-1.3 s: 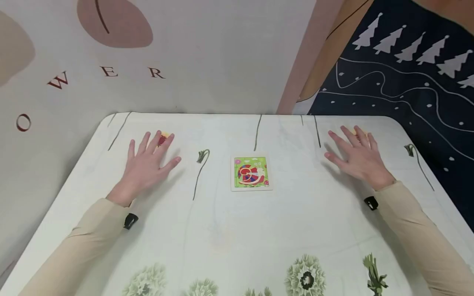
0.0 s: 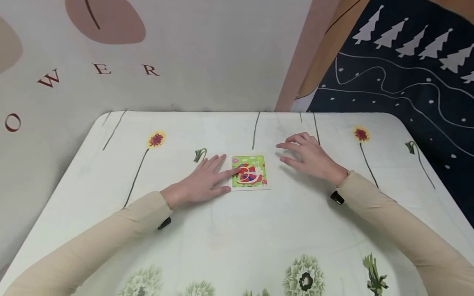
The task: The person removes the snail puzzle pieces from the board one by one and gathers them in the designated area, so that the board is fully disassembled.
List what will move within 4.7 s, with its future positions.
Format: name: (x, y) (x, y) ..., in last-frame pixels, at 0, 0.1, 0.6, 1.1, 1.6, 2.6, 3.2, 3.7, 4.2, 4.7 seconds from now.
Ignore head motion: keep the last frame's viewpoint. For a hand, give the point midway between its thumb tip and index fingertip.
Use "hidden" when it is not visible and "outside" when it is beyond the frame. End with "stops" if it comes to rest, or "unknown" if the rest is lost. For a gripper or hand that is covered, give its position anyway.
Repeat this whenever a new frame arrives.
right hand: (274, 154) (271, 155) (257, 161) (249, 165) (237, 164) (231, 161) stops

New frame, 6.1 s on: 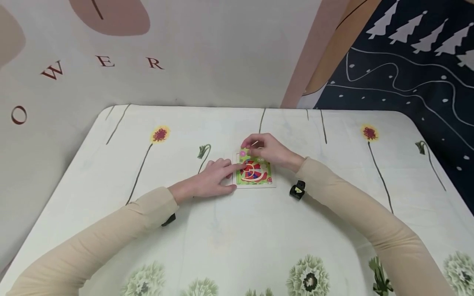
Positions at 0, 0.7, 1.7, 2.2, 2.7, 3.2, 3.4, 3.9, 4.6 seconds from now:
green puzzle corner piece with pink spot: (245, 154) (259, 151) (283, 144) (291, 139) (296, 137) stops
right hand: (239, 150) (253, 147) (277, 138) (286, 134) (291, 132) (291, 132) (291, 132) (293, 129) (280, 131)

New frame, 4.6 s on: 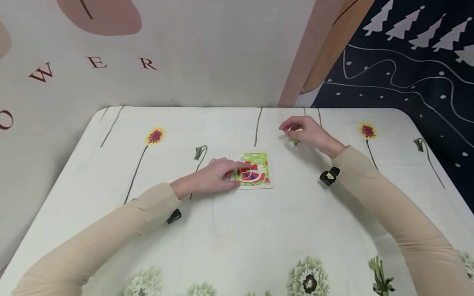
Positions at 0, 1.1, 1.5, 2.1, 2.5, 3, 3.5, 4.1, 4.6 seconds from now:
green puzzle edge piece with red tip: (250, 158) (250, 158) (249, 159) (249, 158) (249, 157) (249, 157) (251, 155) (263, 154) (277, 150)
right hand: (277, 131) (244, 155) (242, 156) (242, 159) (242, 158) (243, 156) (246, 152) (257, 150) (270, 145)

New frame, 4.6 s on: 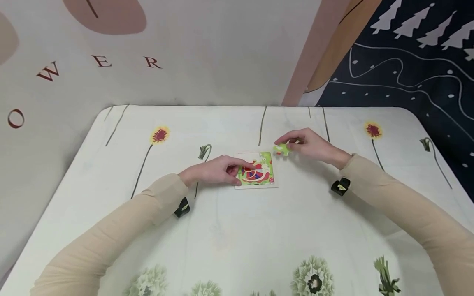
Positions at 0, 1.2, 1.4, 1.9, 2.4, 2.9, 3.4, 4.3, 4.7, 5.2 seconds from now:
green puzzle edge piece with red tip: (281, 149) (310, 136) stops
left hand: (241, 177) (241, 177) (241, 177) (241, 177) (241, 177) (241, 177) (241, 177) (243, 175) (250, 176) (253, 175)
right hand: (275, 144) (305, 130) (306, 130) (306, 132) (306, 132) (307, 133) (307, 134) (300, 133) (288, 141) (273, 152)

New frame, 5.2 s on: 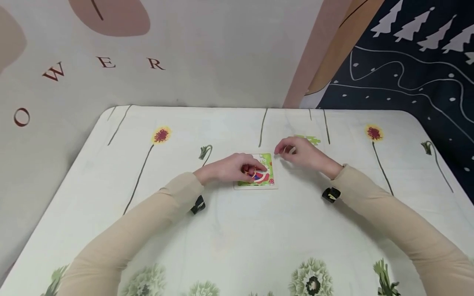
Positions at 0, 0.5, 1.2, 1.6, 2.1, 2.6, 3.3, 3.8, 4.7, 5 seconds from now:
green puzzle corner piece with white marks: (266, 159) (266, 159) (266, 159) (266, 158) (266, 158) (267, 157) (277, 153) (291, 149) (316, 137) (322, 138)
right hand: (274, 154) (264, 156) (264, 156) (262, 156) (261, 156) (262, 154) (273, 148) (288, 144) (312, 131) (319, 131)

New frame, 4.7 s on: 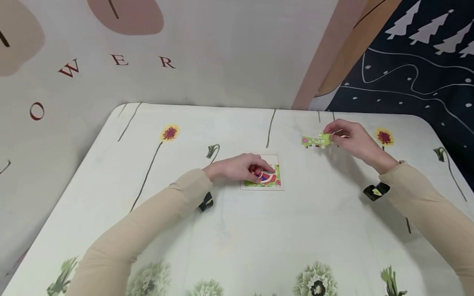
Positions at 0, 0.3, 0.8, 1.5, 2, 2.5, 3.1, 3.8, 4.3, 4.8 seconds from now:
green puzzle corner piece with white marks: (324, 140) (331, 140) (335, 143) stops
right hand: (321, 134) (328, 134) (332, 137) (331, 139) (330, 139) (330, 138) (310, 148) (283, 161) (276, 168) (273, 168)

